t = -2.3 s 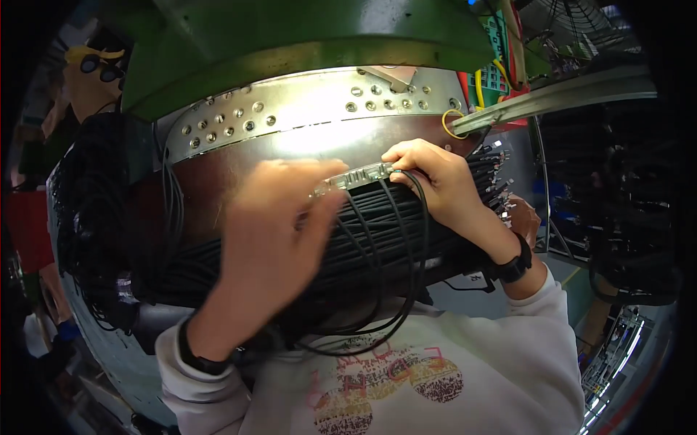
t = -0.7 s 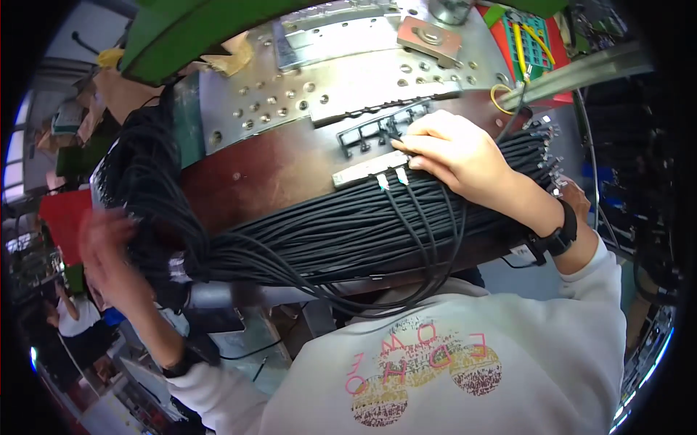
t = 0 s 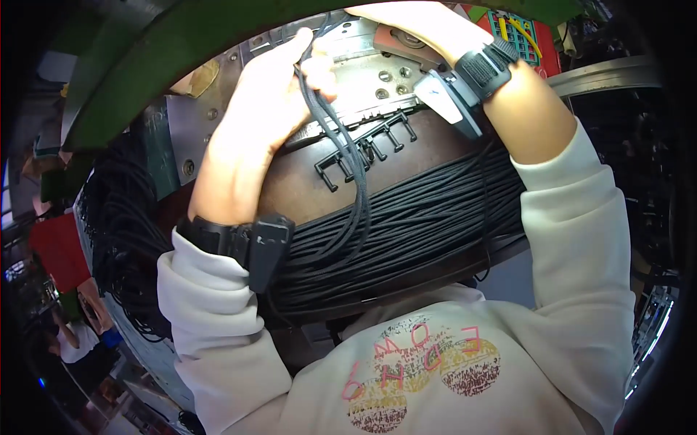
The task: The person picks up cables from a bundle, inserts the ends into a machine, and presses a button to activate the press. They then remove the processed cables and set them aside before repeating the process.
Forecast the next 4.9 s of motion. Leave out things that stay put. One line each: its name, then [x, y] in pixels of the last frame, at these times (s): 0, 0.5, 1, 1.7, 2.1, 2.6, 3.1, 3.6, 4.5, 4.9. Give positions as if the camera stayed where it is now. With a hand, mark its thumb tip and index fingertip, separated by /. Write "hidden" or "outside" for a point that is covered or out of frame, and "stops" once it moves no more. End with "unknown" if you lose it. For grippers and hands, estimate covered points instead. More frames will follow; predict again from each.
slotted metal fixture bar: [359, 117] [359, 117] [359, 117] [359, 117] [359, 117] [359, 117] [359, 117] [359, 117] [392, 157] [372, 185]
small bunch of black cables: [343, 147] [371, 135] [322, 167] stops
small bunch of black cables: hidden hidden hidden hidden hidden hidden hidden [344, 209] [395, 234] [330, 257]
black plastic comb-shaped runner: [365, 147] [365, 147] [365, 147] [365, 147] [365, 147] [403, 155] hidden hidden hidden hidden
left hand: [305, 35]/[323, 43] [289, 48]/[292, 10] [316, 335]/[311, 312] [283, 300]/[276, 283] [388, 356]/[393, 316] [328, 246]/[302, 200] [356, 254]/[343, 243] [324, 235]/[327, 222] [412, 248]/[428, 254] [356, 266]/[389, 258]
right hand: [376, 6]/[373, 22] [363, 12]/outside [550, 220]/[552, 201] [478, 243]/[482, 224] [497, 295]/[495, 286] [450, 152]/[443, 134] [440, 145]/[420, 105] [388, 190]/[377, 168] [421, 155]/[409, 135] [399, 190]/[397, 182]

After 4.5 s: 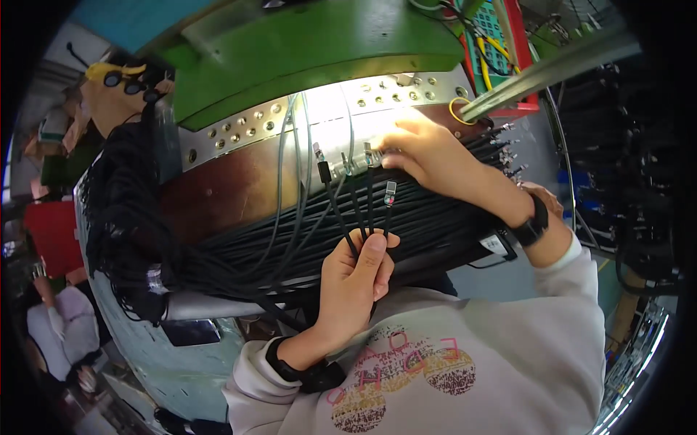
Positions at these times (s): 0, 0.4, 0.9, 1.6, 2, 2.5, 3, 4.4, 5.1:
slotted metal fixture bar: [365, 162] [343, 184] [348, 182] [353, 180] [350, 183] [364, 176] [370, 176] [374, 174] [359, 178]
small bunch of black cables: [362, 223] [300, 240] [337, 239] [357, 238] [357, 236] [376, 234] [374, 233] [420, 247] [397, 239]
left hand: [376, 234]/[394, 243] [322, 243]/[354, 241] [347, 240]/[382, 251] [364, 239]/[405, 254] [365, 239]/[404, 258] [401, 246]/[423, 273] [382, 262]/[430, 279] [431, 216]/[451, 222] [291, 164]/[284, 137]
right hand: [390, 158]/[379, 140] [368, 187]/[364, 177] [369, 181]/[365, 178] [389, 173]/[389, 171] [390, 177]/[389, 175] [423, 184]/[403, 173] [410, 172]/[407, 172] [435, 166]/[429, 156] [418, 168]/[413, 153]

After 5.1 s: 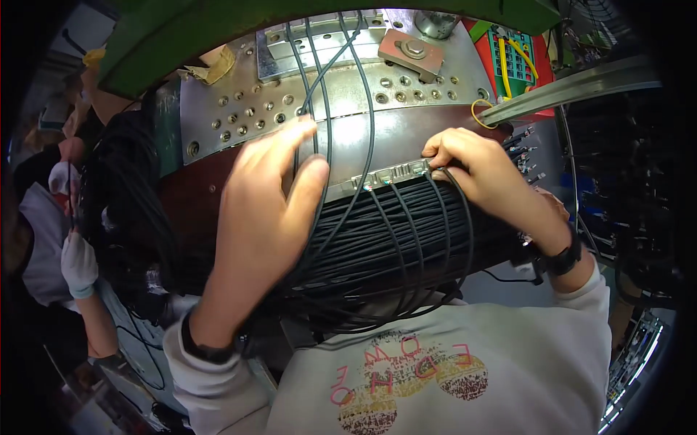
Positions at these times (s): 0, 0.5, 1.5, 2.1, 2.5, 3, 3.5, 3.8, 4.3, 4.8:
slotted metal fixture bar: hidden hidden [328, 106] [343, 103] stops
small bunch of black cables: [325, 125] [349, 117] [63, 187] hidden hidden hidden hidden hidden hidden hidden
small bunch of black cables: [419, 245] [427, 234] [427, 234] [392, 155] [371, 158] [362, 151] stops
left hand: [312, 158]/[305, 129] [350, 47]/[379, 66] [41, 186]/[42, 187] [359, 89]/[385, 101] [310, 73]/[314, 68] [301, 52]/[308, 22] [307, 53]/[291, 28] [299, 50]/[279, 30] [275, 66]/[265, 24] [281, 310]/[272, 289]
right hand: [442, 170]/[438, 155] [396, 15]/[400, 19] [399, 105]/[384, 87] [357, 51]/[354, 44] [357, 41]/[352, 23] [357, 39]/[360, 22] [373, 34]/[384, 35] [367, 41]/[376, 23] [376, 51]/[371, 25] [475, 264]/[482, 244]

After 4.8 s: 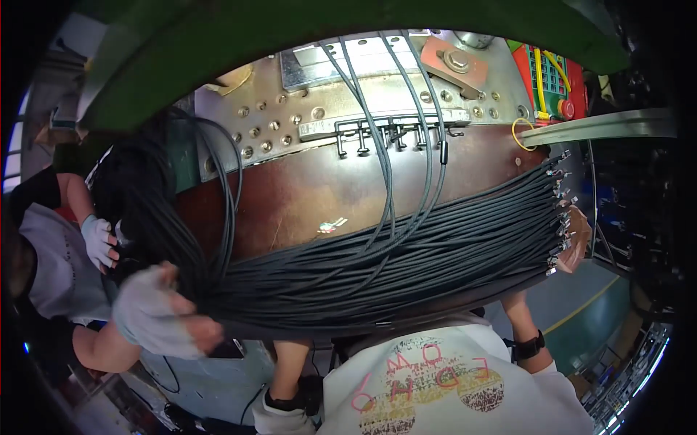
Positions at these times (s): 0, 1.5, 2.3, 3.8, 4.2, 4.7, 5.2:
slotted metal fixture bar: [383, 121] [383, 121] [383, 121] [383, 121] [383, 121] [435, 199] [430, 201]
small bunch of black cables: hidden hidden hidden [452, 247] [491, 269] [432, 263] [379, 245]
black plastic comb-shaped runner: [387, 134] [398, 136] [551, 179] hidden hidden hidden hidden
left hand: [302, 318]/[293, 297] [516, 285]/[515, 274] [410, 218]/[414, 195] [438, 284]/[435, 270] [499, 284]/[503, 307] [435, 282]/[457, 284] [376, 264]/[424, 232]
right hand: [496, 278]/[504, 258] [419, 151]/[408, 99] [543, 191]/[564, 187] [562, 219]/[555, 199] [553, 201]/[559, 175] [463, 209]/[462, 195] [434, 207]/[435, 197]

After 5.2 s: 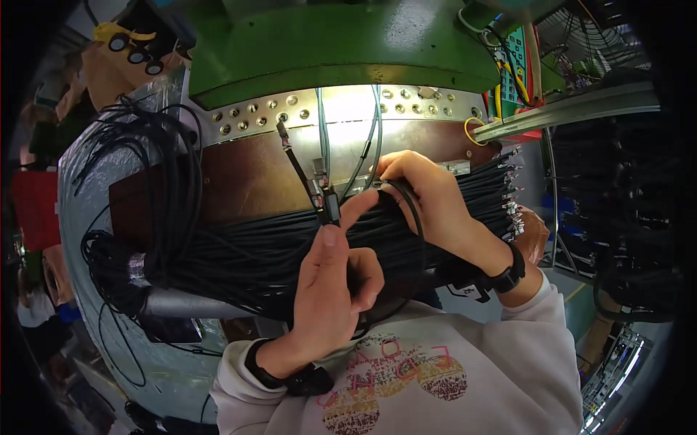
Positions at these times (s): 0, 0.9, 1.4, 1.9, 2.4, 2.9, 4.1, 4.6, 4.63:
slotted metal fixture bar: [381, 183] [394, 174] [383, 181] [387, 179] [400, 180] [406, 176] [397, 182] stops
slotted metal fixture bar: hidden hidden hidden hidden hidden hidden hidden [357, 117] [375, 121]
small bunch of black cables: [348, 147] [348, 147] [348, 147] [348, 147] [348, 147] [348, 147] [336, 158] [53, 239] [47, 233]
small bunch of black cables: [332, 217] [388, 232] [381, 234] [414, 237] [431, 235] [415, 236] [425, 238] stops
left hand: [328, 225]/[374, 203] [386, 248]/[408, 266] [393, 234]/[419, 269] [220, 269]/[329, 301] [424, 226]/[403, 232] [380, 194]/[381, 182] [322, 66]/[366, 88] unknown
right hand: [386, 189]/[386, 177] [424, 175]/[427, 173] [413, 188]/[413, 182] [430, 181]/[428, 172] [446, 176]/[452, 168] [445, 180]/[452, 172] [407, 43]/[404, 38] [402, 129]/[399, 106] [402, 129]/[400, 106]

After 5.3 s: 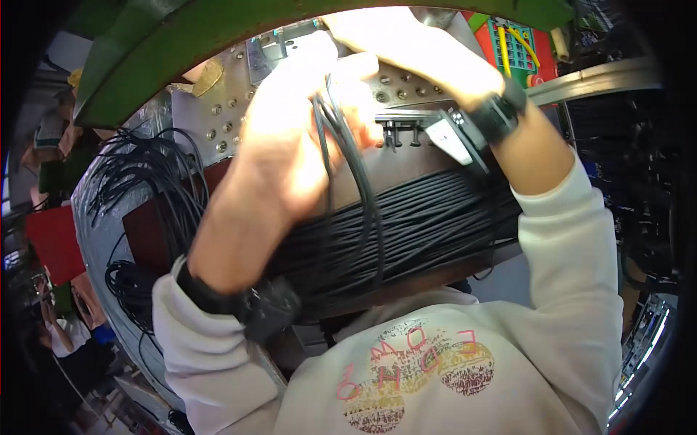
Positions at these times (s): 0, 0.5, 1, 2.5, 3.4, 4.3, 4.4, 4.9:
small bunch of black cables: [346, 152] [344, 146] [328, 140] [360, 164] stops
black plastic comb-shaped runner: [405, 132] [405, 132] [405, 132] [405, 132] [405, 132] [408, 183] hidden hidden
left hand: [324, 44]/[361, 70] [316, 24]/[332, 39] [300, 18]/[327, 32] [324, 384]/[337, 356] [301, 307]/[284, 295] [398, 298]/[406, 244] [392, 287]/[399, 244] [352, 259]/[357, 231]
right hand: [376, 21]/[374, 40] [427, 38]/[426, 57] [355, 33]/[370, 41] [569, 212]/[576, 194] [485, 238]/[486, 224] [458, 143]/[437, 129] [488, 147]/[472, 133] [465, 225]/[438, 191]

